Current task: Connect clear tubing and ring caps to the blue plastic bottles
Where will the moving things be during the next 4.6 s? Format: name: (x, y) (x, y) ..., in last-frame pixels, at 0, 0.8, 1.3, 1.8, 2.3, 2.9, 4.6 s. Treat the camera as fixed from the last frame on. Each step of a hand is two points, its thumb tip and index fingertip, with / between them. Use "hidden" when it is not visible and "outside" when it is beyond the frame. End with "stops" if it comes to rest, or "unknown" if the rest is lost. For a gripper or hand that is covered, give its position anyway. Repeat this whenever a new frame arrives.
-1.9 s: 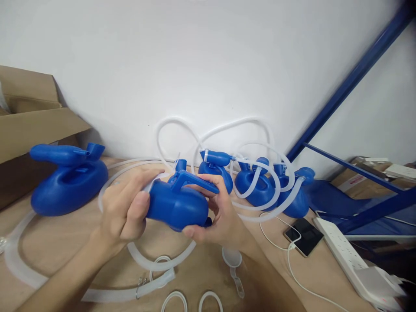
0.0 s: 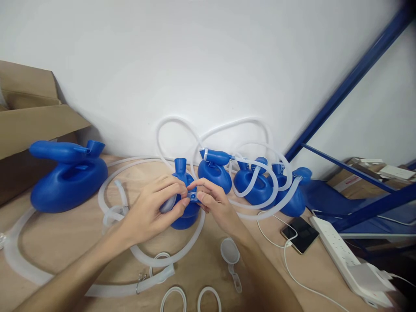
small blue funnel receiver: (187, 205) (183, 206) (181, 211) (194, 213) (159, 193) (146, 193) (133, 184)
clear cap with strap: (169, 204) (167, 201) (166, 206) (176, 211) (146, 178) hidden hidden
left hand: (187, 197)/(187, 204) (184, 195)/(181, 194) (188, 199)/(178, 203) (196, 215)/(200, 200) (155, 189)/(154, 169) (145, 184)/(140, 176) (167, 244)/(167, 247)
right hand: (194, 191)/(187, 191) (189, 203)/(183, 186) (191, 210)/(186, 187) (205, 192)/(193, 175) (205, 228)/(198, 189) (178, 203)/(182, 193) (196, 194)/(189, 181)

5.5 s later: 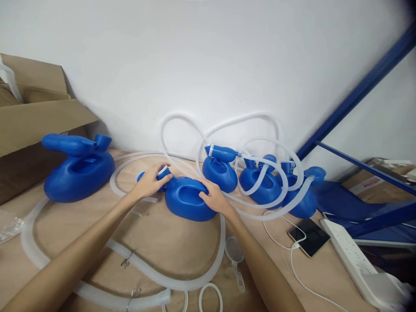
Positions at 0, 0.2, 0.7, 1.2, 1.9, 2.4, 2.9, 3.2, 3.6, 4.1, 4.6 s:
clear cap with elbow connector: (142, 205) (142, 205) (142, 205) (142, 205) (142, 205) (141, 192) (153, 181) (160, 175) (164, 175) (166, 176) (163, 173)
left hand: (172, 174)/(170, 166) (173, 175)/(167, 167) (171, 174)/(170, 164) (172, 176)/(171, 167) (167, 175)/(175, 167) (141, 183)/(135, 180) unknown
right hand: (201, 193)/(191, 179) (201, 192)/(191, 179) (202, 193)/(191, 179) (202, 193)/(191, 179) (203, 192)/(192, 180) (203, 192)/(193, 179) (203, 192)/(192, 179) (202, 192)/(192, 179) (201, 191)/(191, 179) (198, 190)/(192, 181) (178, 182)/(183, 181)

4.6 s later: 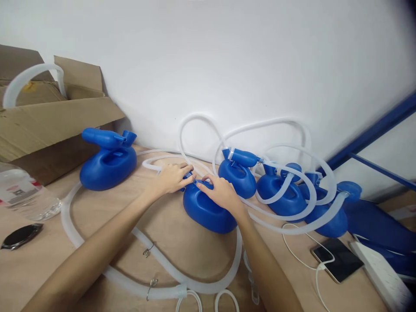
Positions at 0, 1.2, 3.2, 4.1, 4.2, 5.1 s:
blue plastic bottle: (208, 208) (209, 207) (211, 196) (216, 198) stops
clear cap with elbow connector: (185, 172) (190, 176) (196, 163) stops
clear corrugated tube: (207, 288) (207, 288) hidden (193, 183) (193, 181) (205, 166)
left hand: (194, 175)/(191, 173) (190, 187)/(195, 169) unknown
right hand: (198, 182)/(202, 182) (197, 182)/(200, 180) (203, 175)/(206, 170) (214, 193)/(204, 182) (220, 193)/(210, 178) (245, 184)/(235, 170)

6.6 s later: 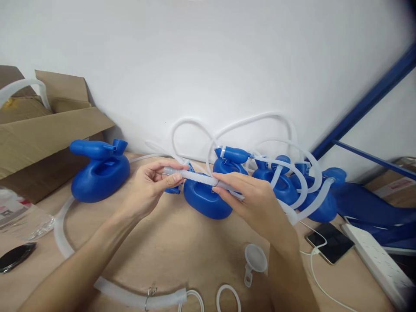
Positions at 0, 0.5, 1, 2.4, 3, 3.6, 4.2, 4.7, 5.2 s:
small blue funnel receiver: (172, 188) (169, 182) (163, 175) (183, 180) (180, 187) (182, 190) (175, 180) (179, 179) (182, 177)
clear cap with strap: hidden hidden hidden (147, 178) (141, 192) (139, 188) (138, 184) (143, 182) (149, 182)
clear corrugated tube: (202, 179) (267, 197) (266, 189) (277, 193) (284, 186) (282, 191) (281, 174) stops
metal wire hose clamp: (217, 184) (204, 182) hidden hidden (252, 192) (246, 188) (240, 185) (237, 184) (225, 179)
left hand: (186, 176)/(184, 169) (177, 182)/(178, 168) (162, 184)/(163, 168) (170, 183)/(181, 179) (181, 200)/(177, 166) (174, 201)/(182, 177) (179, 193)/(171, 163) (180, 192)/(172, 162) (183, 192)/(173, 162)
right hand: (214, 187)/(207, 177) (198, 185)/(196, 174) (200, 181)/(197, 176) (223, 173)/(223, 198) (226, 192)/(218, 189) (209, 200)/(209, 198) (220, 185)/(213, 176) (222, 189)/(211, 172) (219, 181)/(211, 167)

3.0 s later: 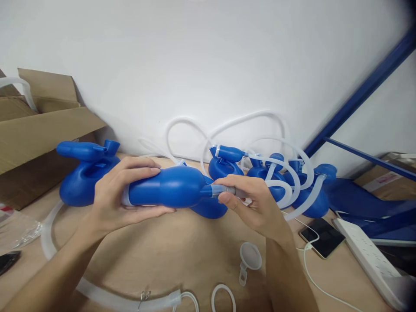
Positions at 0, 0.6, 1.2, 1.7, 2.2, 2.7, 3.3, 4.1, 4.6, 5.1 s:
small blue funnel receiver: (168, 188) (170, 191) (164, 181) (168, 180) (171, 178) (163, 166) (186, 176) (192, 122) (173, 143) (181, 147)
clear cap with strap: (125, 195) (124, 191) (123, 186) (129, 184) (137, 183) (133, 173) (174, 184) (138, 140) (158, 145) (173, 151)
blue plastic bottle: (209, 206) (209, 206) (209, 206) (209, 206) (209, 206) (209, 206) (201, 201) (190, 177) (172, 173) (183, 171)
blue plastic bottle with receiver: (84, 177) (84, 177) (84, 177) (84, 177) (84, 177) (84, 177) (84, 177) (84, 177) (82, 177) (111, 192)
clear cap with elbow connector: (179, 162) (179, 162) (179, 162) (179, 162) (179, 162) (179, 162) (179, 162) (168, 50) hidden hidden
clear corrugated tube: (276, 184) (274, 189) (273, 172) (272, 172) (274, 174) (265, 159) (250, 150) (379, 75) (234, 136) (234, 136)
metal wire hose clamp: (235, 192) (227, 188) (219, 183) (218, 183) (209, 178) (201, 158) (200, 163) (270, 94) (187, 139) (191, 141)
left hand: (171, 202)/(165, 167) (164, 203)/(169, 179) (170, 195)/(160, 163) (170, 193)/(162, 162) (174, 193)/(163, 162) (170, 174)/(152, 152) (189, 178)/(182, 172) (133, 150)/(129, 133) (83, 153)/(67, 148) unknown
right hand: (216, 192)/(210, 189) (199, 201)/(201, 198) (211, 185)/(204, 176) (213, 189)/(202, 172) (211, 181)/(202, 167) (216, 174)/(214, 169) (200, 194)/(202, 185) (195, 168)/(205, 144) (174, 158)/(179, 152) (188, 157)/(189, 153)

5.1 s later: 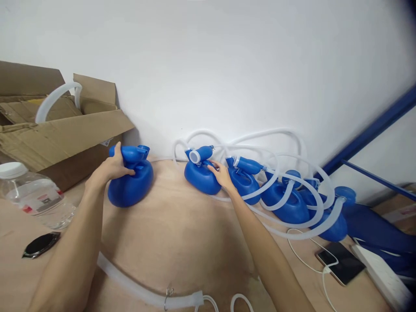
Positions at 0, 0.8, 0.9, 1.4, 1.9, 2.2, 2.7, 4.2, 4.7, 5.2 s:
blue plastic bottle with receiver: (146, 189) (193, 221) (211, 226) (230, 230) (229, 226) (226, 230) (225, 230) (229, 230) (237, 244) (240, 242)
white plastic ring: (207, 304) (207, 304) (207, 304) (219, 285) (237, 258) (204, 186) (206, 190) (207, 196) (212, 220) (214, 224)
white plastic ring: (242, 304) (242, 304) (242, 304) (242, 304) (242, 304) (242, 304) (242, 304) outside (204, 187) (203, 190)
right hand: (208, 164)/(208, 160) (222, 191)/(216, 180) (239, 187)/(222, 179) (230, 205)/(227, 183) (232, 202)/(231, 180) (232, 200)/(231, 185) (231, 199)/(231, 183) (236, 195)/(226, 185) (241, 201)/(221, 193) (239, 197)/(222, 194)

